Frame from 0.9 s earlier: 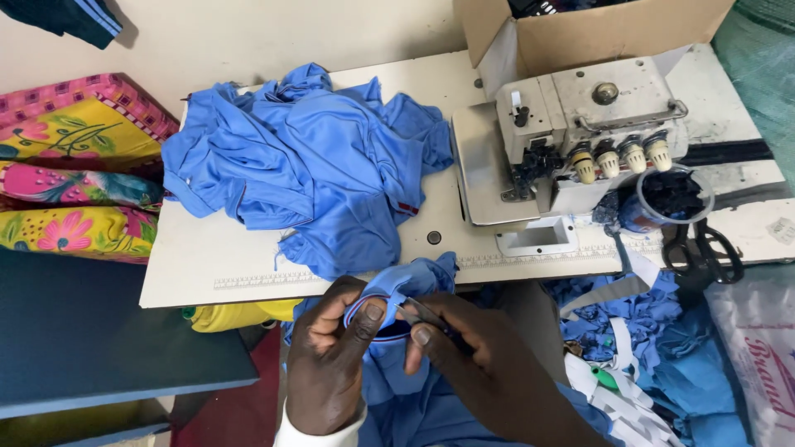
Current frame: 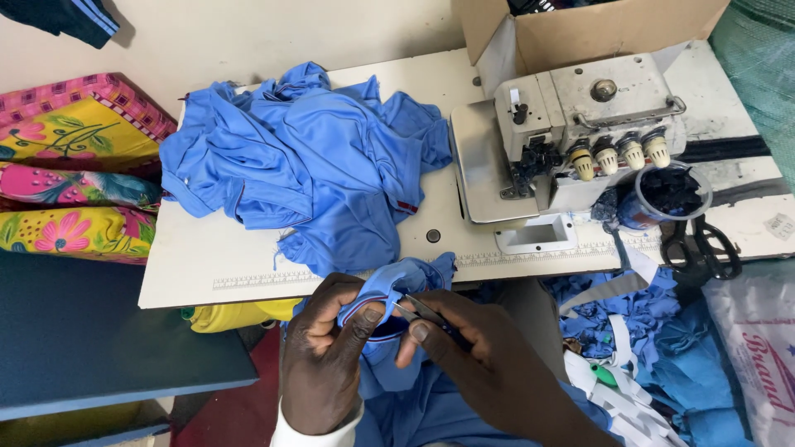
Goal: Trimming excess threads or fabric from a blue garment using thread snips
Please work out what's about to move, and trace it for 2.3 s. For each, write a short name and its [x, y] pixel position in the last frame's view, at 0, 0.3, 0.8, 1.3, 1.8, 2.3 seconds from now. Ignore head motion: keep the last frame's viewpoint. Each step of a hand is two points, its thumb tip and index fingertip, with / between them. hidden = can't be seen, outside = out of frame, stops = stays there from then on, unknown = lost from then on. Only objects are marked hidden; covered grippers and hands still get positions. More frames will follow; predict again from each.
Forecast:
black thread snips: [429, 318] [428, 319] [450, 280] [431, 310] stops
right hand: [416, 326]/[390, 322] [416, 327]/[397, 329] [437, 288]/[422, 302] [418, 320]/[391, 302] stops

